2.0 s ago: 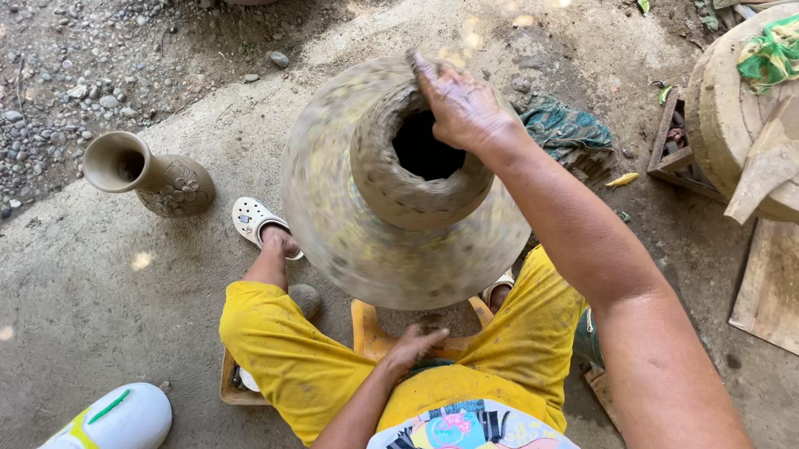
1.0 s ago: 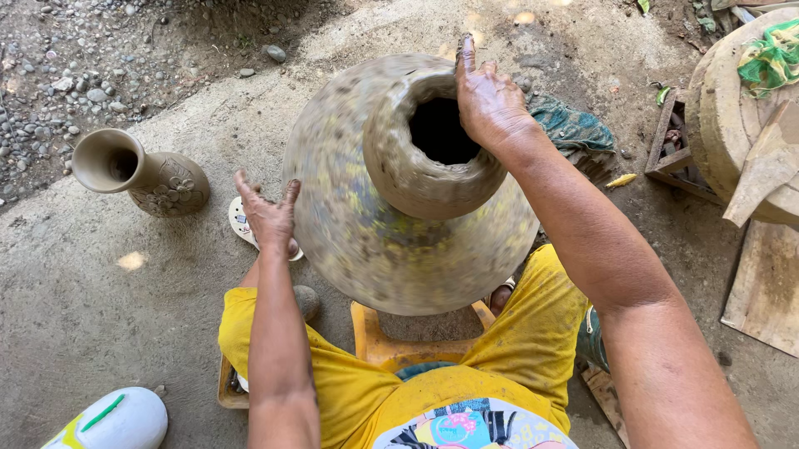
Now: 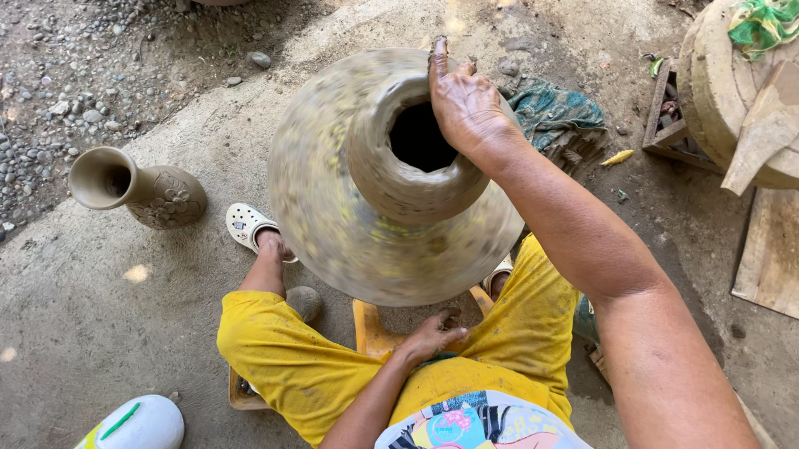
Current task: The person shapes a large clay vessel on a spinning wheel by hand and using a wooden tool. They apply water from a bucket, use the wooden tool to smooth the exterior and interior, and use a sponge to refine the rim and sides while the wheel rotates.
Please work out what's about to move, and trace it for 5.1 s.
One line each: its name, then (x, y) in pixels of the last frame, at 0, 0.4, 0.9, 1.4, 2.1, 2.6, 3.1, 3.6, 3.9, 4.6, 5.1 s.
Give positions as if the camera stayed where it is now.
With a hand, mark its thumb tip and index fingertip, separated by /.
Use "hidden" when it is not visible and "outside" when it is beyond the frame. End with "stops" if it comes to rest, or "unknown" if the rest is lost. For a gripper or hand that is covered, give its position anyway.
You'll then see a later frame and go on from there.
round pottery wheel: (397, 180) (397, 180) (397, 180) (397, 180) (396, 182) (406, 166) stops
large wet clay vessel: (417, 147) (413, 138) (405, 144) (409, 149) (412, 137) (405, 144) (419, 147) (414, 140) (406, 140) (414, 143) (372, 143)
left hand: (465, 332)/(457, 312) (467, 335)/(458, 313) (468, 337)/(458, 311) (463, 341)/(455, 314) (268, 206)/(242, 216) (463, 328)/(455, 318) (467, 327)/(458, 312) (462, 331)/(455, 316) (463, 330)/(456, 314) (459, 326)/(453, 309) (417, 331)/(411, 314)
right hand: (453, 100)/(448, 33) (451, 85)/(440, 16) (437, 86)/(420, 16) (447, 97)/(426, 25) (454, 97)/(435, 24) (440, 96)/(421, 25) (450, 106)/(427, 26) (447, 91)/(425, 20) (442, 99)/(420, 21) (457, 103)/(430, 20) (611, 284)/(628, 272)

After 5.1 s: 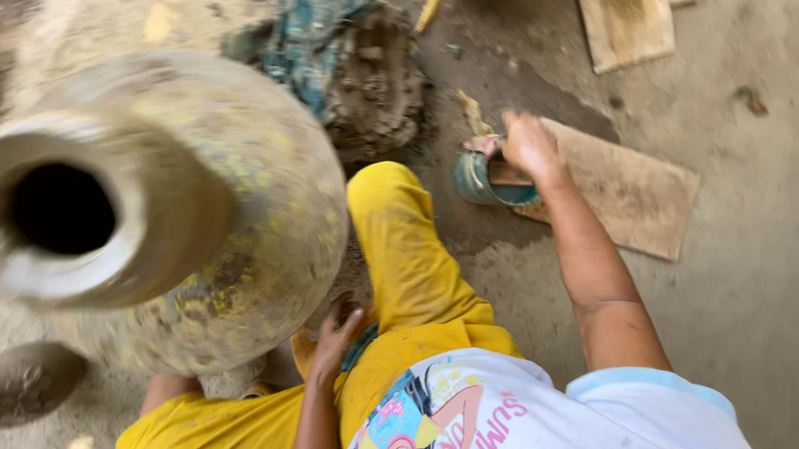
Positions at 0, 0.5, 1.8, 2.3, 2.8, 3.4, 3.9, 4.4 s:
muddy red-patterned cloth strip: (482, 146) (482, 146) (482, 146) (461, 174) (473, 225) hidden hidden hidden
small teal bucket: (494, 177) (494, 177) (483, 222) (485, 228) stops
left hand: (358, 311)/(351, 294) (344, 325)/(330, 313) (338, 336)/(325, 322) (342, 330)/(325, 318) (342, 330)/(325, 317) (343, 331)/(328, 319) (347, 335)/(331, 318) (343, 339)/(327, 324)
right hand: (499, 143)/(509, 119) (482, 181)/(485, 171) (461, 250)/(466, 246) (465, 191)/(466, 174) (473, 232)/(456, 222) (461, 219)/(462, 217) (465, 223)/(466, 222) (473, 217)/(474, 218)

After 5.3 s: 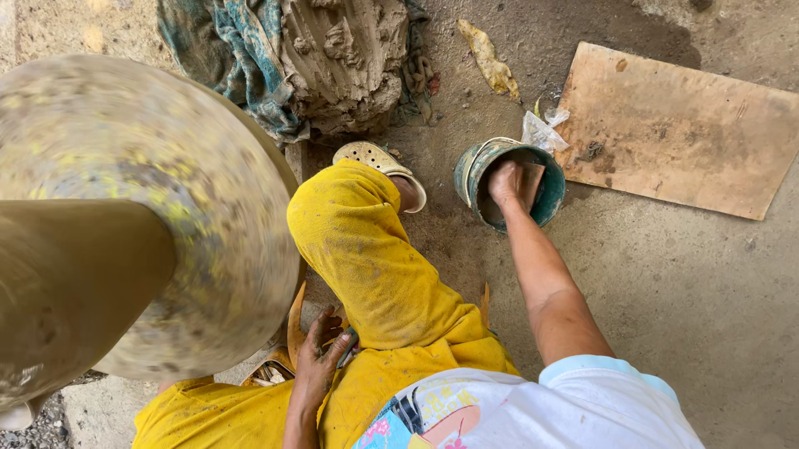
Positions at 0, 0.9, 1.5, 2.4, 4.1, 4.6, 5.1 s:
round pottery wheel: (125, 218) (125, 218) (125, 218) (125, 218) (197, 172) (203, 173) (211, 169)
large wet clay vessel: (62, 287) (62, 287) (62, 287) (62, 287) (62, 287) (95, 204) (76, 206)
muddy red-patterned cloth strip: hidden (521, 158) (573, 206) (609, 160) outside outside outside
left hand: (347, 334)/(332, 311) (327, 347)/(308, 314) (532, 249)/(550, 197) (774, 242)/outside (203, 285)/(183, 322) (180, 274)/(160, 307) (216, 280)/(209, 307)
right hand: (497, 156)/(501, 163) (522, 158)/(517, 157) (557, 202)/(587, 184) (521, 196)/(521, 169) outside (7, 126)/outside (13, 128)/outside

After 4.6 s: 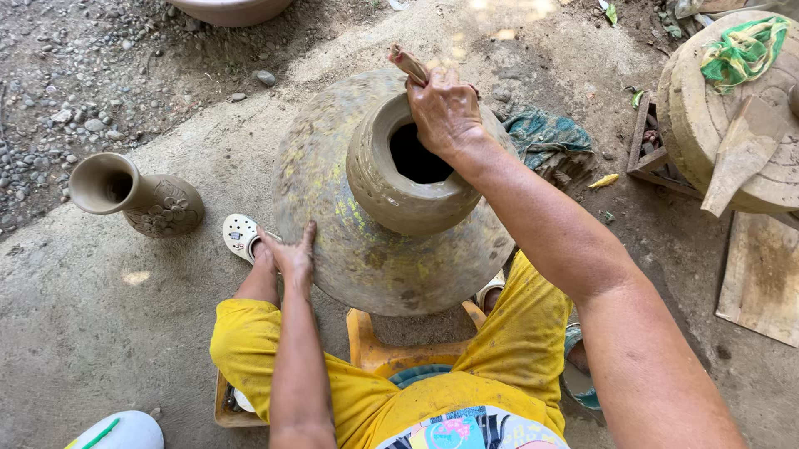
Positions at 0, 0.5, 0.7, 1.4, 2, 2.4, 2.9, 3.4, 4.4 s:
muddy red-patterned cloth strip: (411, 67) (432, 62) (431, 59) (417, 58) stops
left hand: (318, 224)/(254, 227) (319, 251)/(275, 262) (311, 250)/(270, 258) (315, 141)/(353, 120) (318, 138)/(335, 118) (302, 190)/(274, 190) (310, 243)/(275, 243) (463, 333)/(458, 321) (464, 334)/(458, 319)

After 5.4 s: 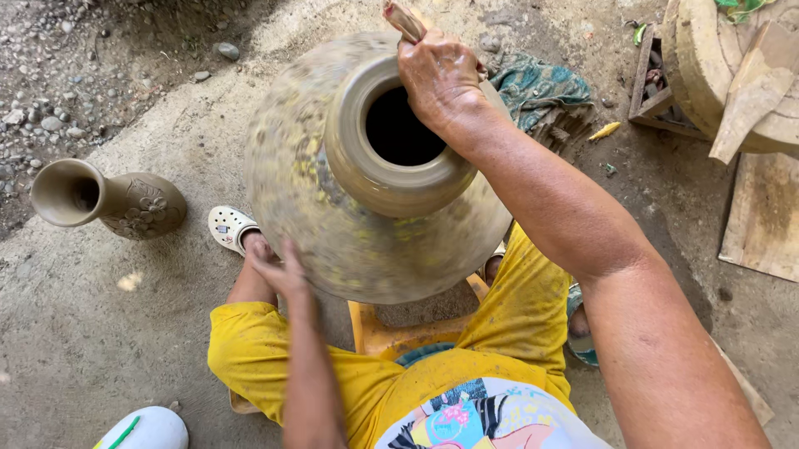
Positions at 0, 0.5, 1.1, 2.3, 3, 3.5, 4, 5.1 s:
muddy red-patterned cloth strip: (403, 22) (400, 31) (387, 38) (387, 34) (401, 25) (394, 27) stops
left hand: (293, 240)/(249, 246) (255, 194)/(231, 194) (447, 315)/(441, 303) (456, 326)/(448, 306) (323, 270)/(296, 286) (292, 244)/(274, 249) (447, 310)/(440, 298) (445, 323)/(440, 307)
right hand: (429, 72)/(425, 42) (424, 75)/(419, 45) (414, 83)/(413, 52) (412, 78)/(413, 47) (423, 73)/(424, 47) (415, 70)/(418, 45) stops

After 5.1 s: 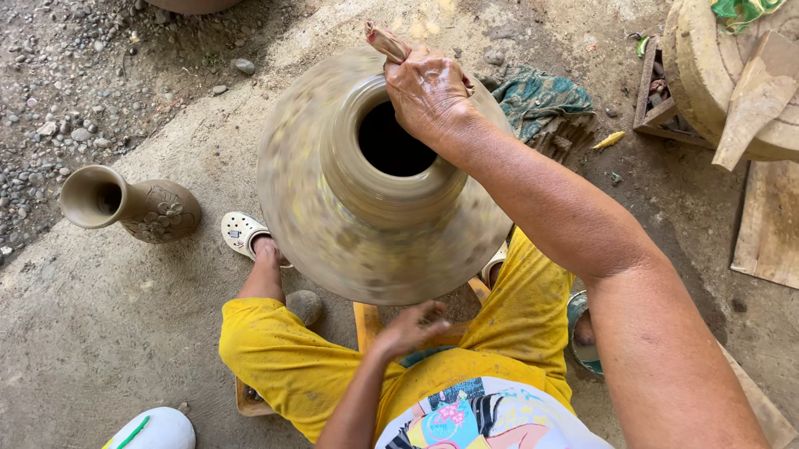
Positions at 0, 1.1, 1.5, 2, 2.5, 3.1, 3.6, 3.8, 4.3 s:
muddy red-patterned cloth strip: (388, 45) (385, 43) (394, 41) (389, 37) (394, 41) (403, 33) (386, 36) (398, 41) (400, 34)
left hand: (446, 326)/(442, 311) (458, 323)/(453, 308) (459, 328)/(454, 311) (461, 329)/(453, 312) (456, 336)/(449, 314) (290, 236)/(278, 254) (456, 323)/(451, 311) stops
right hand: (409, 85)/(412, 60) (406, 80)/(409, 60) (416, 82)/(419, 57) (411, 78)/(414, 55) (411, 81)/(417, 59) (418, 71)/(424, 56) (404, 77)/(409, 57) (416, 80)/(420, 65) (419, 76)/(423, 55)

